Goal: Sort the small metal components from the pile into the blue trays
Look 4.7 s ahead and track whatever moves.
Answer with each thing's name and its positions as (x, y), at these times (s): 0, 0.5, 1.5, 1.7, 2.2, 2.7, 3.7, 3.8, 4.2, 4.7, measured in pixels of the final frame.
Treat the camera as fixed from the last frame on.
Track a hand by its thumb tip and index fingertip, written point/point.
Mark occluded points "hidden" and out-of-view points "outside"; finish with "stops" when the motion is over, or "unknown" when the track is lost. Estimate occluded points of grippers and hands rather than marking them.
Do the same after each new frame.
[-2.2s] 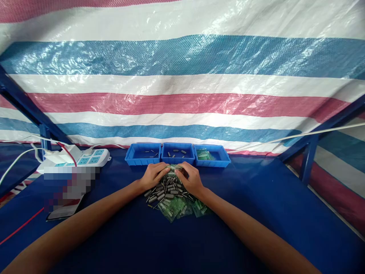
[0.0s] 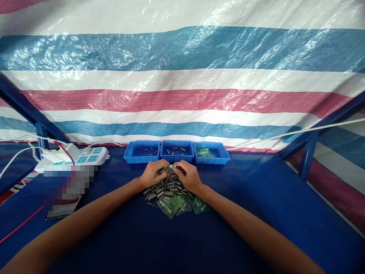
right hand: (175, 168)/(173, 168) (174, 168)/(178, 175) (177, 166)/(182, 174) (177, 167)/(180, 173) (178, 165)/(179, 171) (176, 166)/(182, 173) (175, 168)/(178, 172) (175, 168)/(175, 170) (177, 166)/(176, 167) (175, 169)/(173, 169)

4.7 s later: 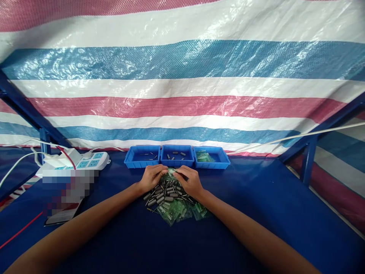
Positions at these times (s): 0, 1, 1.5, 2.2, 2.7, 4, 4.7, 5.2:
small green plastic bag of parts: (171, 172) (171, 169) (172, 170) (176, 171) (177, 168) (203, 156) stops
right hand: (175, 173)/(173, 174) (177, 171)/(176, 173) (176, 173)/(174, 171) (181, 168)/(178, 170) (180, 162)/(178, 167) (178, 185)/(182, 184) (180, 167)/(178, 167) (175, 172)/(177, 179)

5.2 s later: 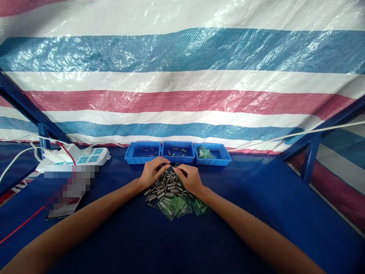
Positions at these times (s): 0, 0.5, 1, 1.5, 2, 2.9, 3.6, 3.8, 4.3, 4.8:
right hand: (176, 168)/(177, 175) (173, 173)/(175, 178) (179, 165)/(177, 168) (179, 165)/(179, 170) (172, 174)/(177, 178) (175, 170)/(175, 172) (174, 170)/(177, 178) (174, 171)/(180, 180) (177, 169)/(186, 179) (174, 172)/(171, 173)

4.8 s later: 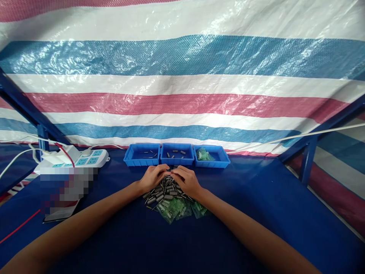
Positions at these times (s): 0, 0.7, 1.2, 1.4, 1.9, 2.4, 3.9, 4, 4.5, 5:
right hand: (173, 175)/(170, 175) (176, 172)/(173, 175) (178, 169)/(175, 173) (177, 169)/(175, 173) (176, 171)/(174, 174) (178, 169)/(174, 169) stops

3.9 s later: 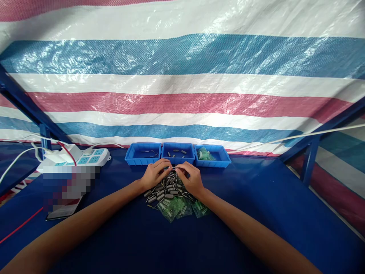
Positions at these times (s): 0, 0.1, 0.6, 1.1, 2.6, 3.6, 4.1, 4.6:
right hand: (178, 169)/(175, 169) (178, 168)/(175, 169) (179, 168)/(175, 169) (178, 169)/(174, 169) (175, 172)/(171, 171) (172, 176)/(172, 171) (178, 167)/(178, 170) (181, 166)/(177, 165)

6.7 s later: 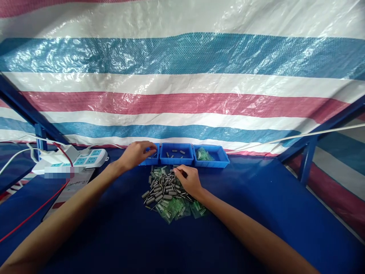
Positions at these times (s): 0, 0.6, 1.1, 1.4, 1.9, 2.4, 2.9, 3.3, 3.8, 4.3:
left hand: (158, 151)/(158, 150) (165, 164)/(168, 162) (166, 165)/(169, 164) (166, 166)/(169, 164) (166, 166)/(168, 164) (168, 168)/(170, 164) stops
right hand: (176, 169)/(175, 175) (176, 169)/(174, 168) (176, 169)/(176, 171) (178, 168)/(177, 170) (179, 165)/(177, 164) (177, 168)/(175, 167) (173, 171)/(171, 167) (175, 169)/(172, 165) (178, 166)/(172, 163) (176, 168)/(173, 166)

